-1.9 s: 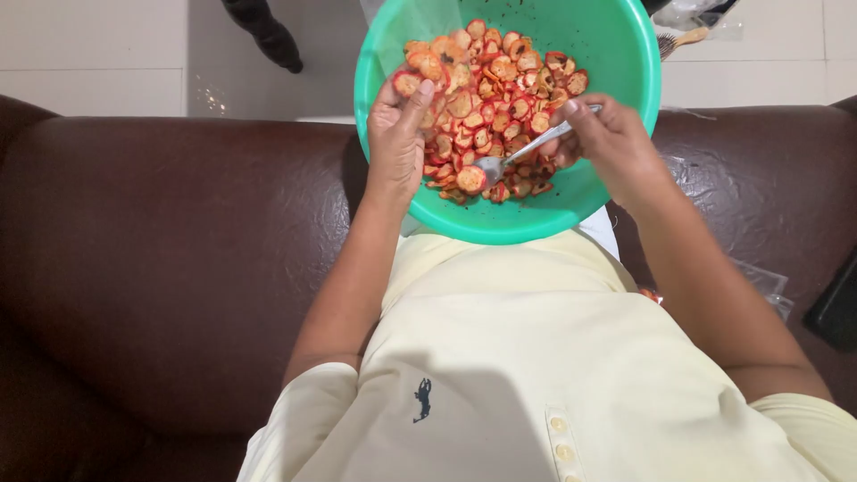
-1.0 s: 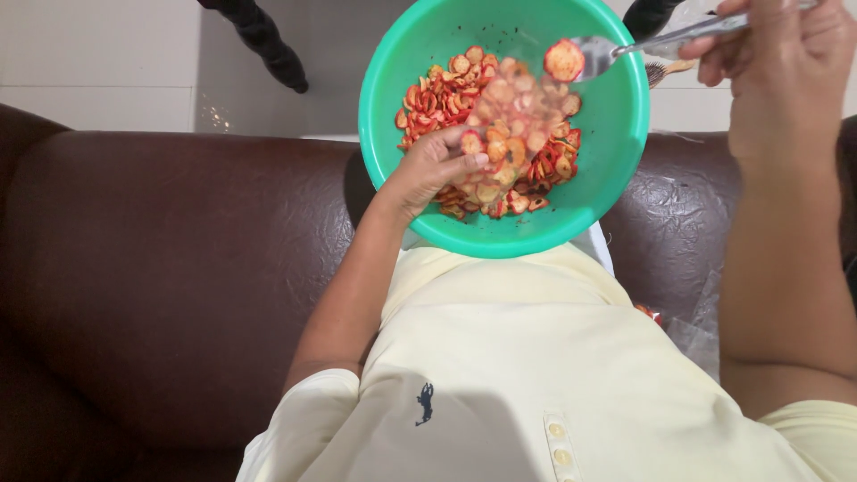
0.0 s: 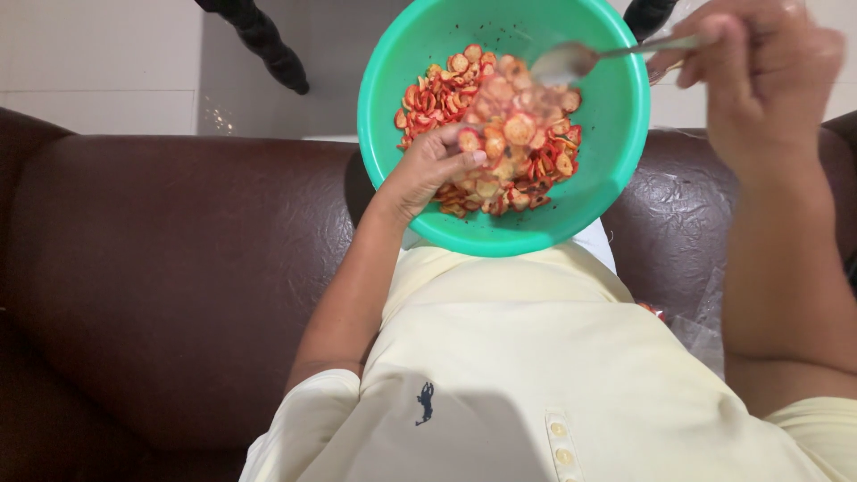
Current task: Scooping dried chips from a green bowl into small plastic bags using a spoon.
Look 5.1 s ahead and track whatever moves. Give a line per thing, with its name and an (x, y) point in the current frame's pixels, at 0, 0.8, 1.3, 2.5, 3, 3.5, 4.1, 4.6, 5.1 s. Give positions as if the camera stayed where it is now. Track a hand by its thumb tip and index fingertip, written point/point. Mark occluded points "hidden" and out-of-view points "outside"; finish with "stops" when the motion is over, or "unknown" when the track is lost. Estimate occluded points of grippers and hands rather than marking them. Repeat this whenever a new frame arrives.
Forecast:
metal spoon: (619, 52) (482, 129) (517, 180) (550, 149) (530, 40) (548, 53) (542, 59) stops
small clear plastic bag of chips: (509, 120) (426, 56) (425, 26) (428, 22) (412, 36) (416, 44) stops
left hand: (485, 158)/(493, 138) (428, 86)/(417, 66) (429, 49)/(416, 28) (433, 58)/(419, 40) (417, 64)/(405, 44) (421, 75)/(408, 55) (426, 76)/(414, 57) stops
right hand: outside/(673, 45) (497, 153)/(493, 151) (546, 189)/(537, 181) (597, 120)/(583, 130) outside/(574, 6) (583, 13)/(578, 31) (583, 12)/(571, 33) (580, 17)/(568, 36) (581, 20)/(570, 39)

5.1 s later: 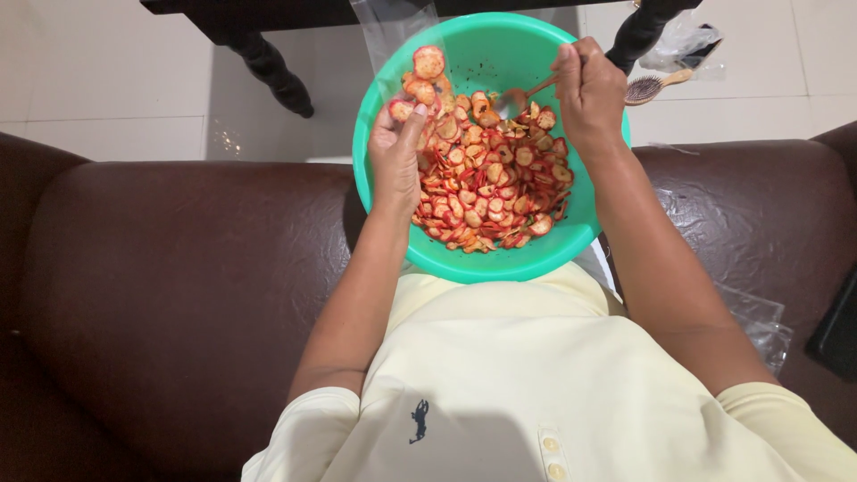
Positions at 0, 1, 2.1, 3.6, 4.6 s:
metal spoon: (533, 91) (514, 91) (634, 44) (519, 190) (545, 136)
small clear plastic bag of chips: (418, 76) (389, 70) (515, 133) (398, 83) (411, 85)
left hand: (423, 107)/(412, 88) (399, 101)/(387, 89) (496, 162)/(500, 140) (404, 102)/(396, 84) (413, 106)/(406, 88)
right hand: (567, 50)/(559, 67) (551, 54)/(542, 72) outside/(711, 10) (539, 179)/(537, 180) (576, 130)/(572, 135)

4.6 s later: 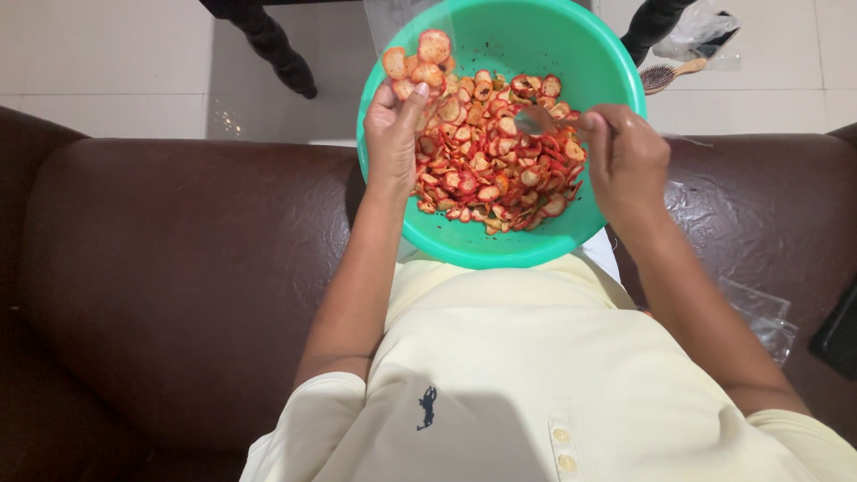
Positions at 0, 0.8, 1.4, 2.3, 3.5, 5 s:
metal spoon: (560, 122) (551, 122) (547, 109) (556, 92) (599, 59) (502, 173)
small clear plastic bag of chips: (422, 64) (424, 64) (426, 63) (436, 63) (500, 115) (405, 60)
left hand: (423, 86)/(416, 67) (427, 88)/(420, 72) (427, 88)/(421, 72) (434, 92)/(419, 104) (486, 144)/(494, 121) (410, 84)/(399, 71)
right hand: (592, 116)/(587, 121) (597, 97)/(579, 107) (589, 81)/(576, 95) (618, 62)/(596, 79) (663, 19)/(642, 35) (524, 178)/(526, 186)

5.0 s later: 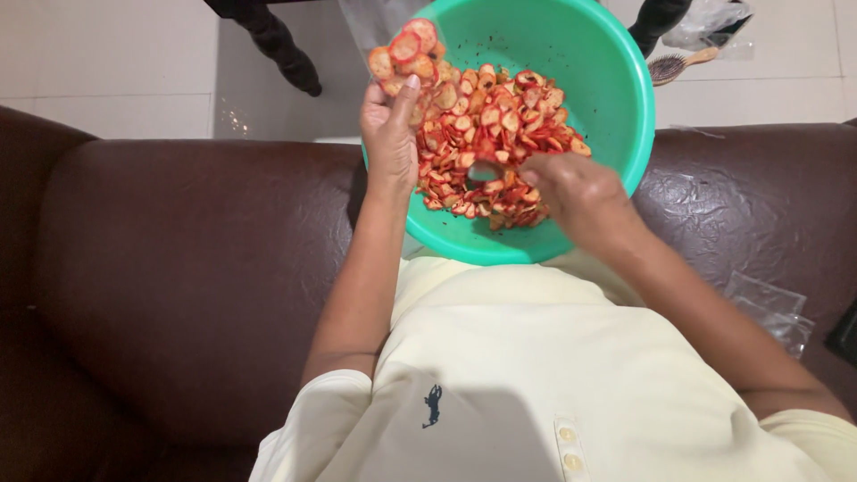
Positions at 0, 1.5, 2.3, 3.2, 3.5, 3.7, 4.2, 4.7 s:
metal spoon: (508, 169) (504, 148) (602, 88) (599, 73) (635, 32) (680, 26) (591, 141) (522, 193)
small clear plastic bag of chips: (408, 56) (417, 60) (469, 83) (515, 125) (505, 117) (472, 83) (444, 67) (424, 61)
left hand: (414, 80)/(402, 68) (421, 82)/(408, 59) (467, 110)/(459, 105) (496, 151)/(500, 141) (490, 145)/(494, 134) (469, 113)/(466, 93) (443, 95)/(435, 80) (427, 85)/(416, 61)
right hand: (530, 174)/(532, 182) (534, 124)/(526, 131) (706, 38)/(686, 60) (659, 25)/(646, 42) (728, 0)/(694, 12) (828, 2)/(784, 16) (609, 129)/(616, 131) (564, 190)/(550, 191)

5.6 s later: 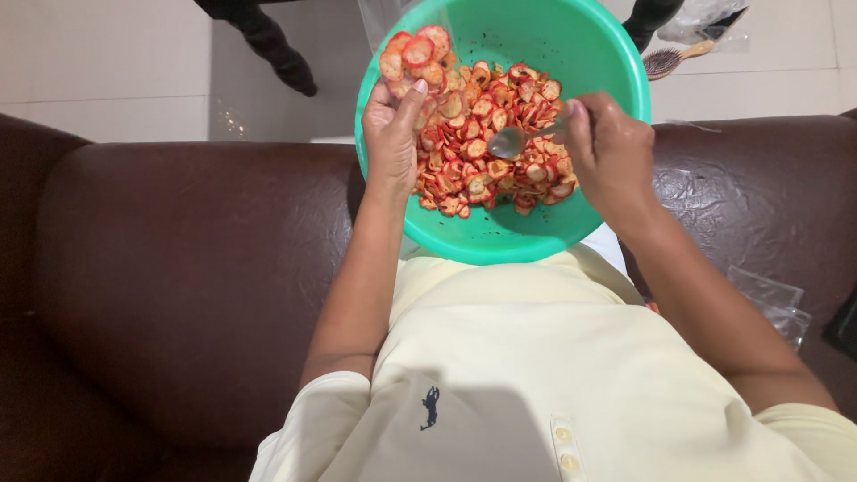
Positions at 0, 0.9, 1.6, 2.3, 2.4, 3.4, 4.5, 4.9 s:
metal spoon: (534, 134) (510, 136) (553, 111) (634, 43) (620, 55) (607, 67) (481, 212) (538, 108)
small clear plastic bag of chips: (419, 60) (421, 62) (444, 71) (508, 117) (508, 116) (417, 57) (408, 47) (403, 49)
left hand: (422, 84)/(411, 61) (424, 87)/(413, 65) (445, 95)/(438, 76) (490, 145)/(499, 126) (490, 145)/(497, 129) (423, 82)/(410, 61) (415, 73)/(402, 52) (411, 74)/(393, 47)
right hand: (573, 104)/(569, 113) (542, 104)/(537, 116) (619, 58)/(597, 83) outside/(697, 9) outside/(677, 17) (629, 60)/(627, 60) (499, 227)/(492, 213) (578, 106)/(569, 114)

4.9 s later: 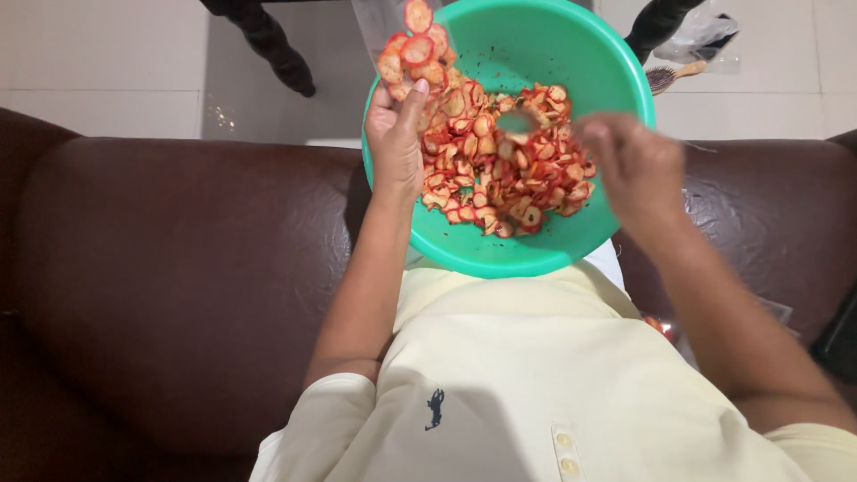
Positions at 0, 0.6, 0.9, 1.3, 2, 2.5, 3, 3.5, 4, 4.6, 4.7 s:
metal spoon: (549, 125) (475, 150) (530, 186) (588, 200) (600, 95) (549, 188) (541, 189) (590, 143) (562, 136) (608, 157) (605, 159)
small clear plastic bag of chips: (416, 59) (409, 59) (413, 62) (421, 64) (422, 64) (420, 68) (421, 67) (424, 69) (427, 68) stops
left hand: (423, 84)/(406, 57) (414, 86)/(402, 74) (421, 86)/(407, 65) (427, 86)/(411, 60) (428, 89)/(414, 67) (425, 90)/(411, 66) (426, 91)/(412, 66) (429, 92)/(414, 67) (432, 93)/(418, 67) stops
right hand: (590, 125)/(578, 131) (511, 175)/(487, 167) (584, 212)/(544, 200) (636, 241)/(612, 225) (618, 100)/(613, 99) (589, 213)/(581, 204) (570, 198)/(565, 190) (648, 132)/(632, 139) (614, 117)/(598, 127) (653, 144)/(647, 147) (649, 142)/(642, 147)

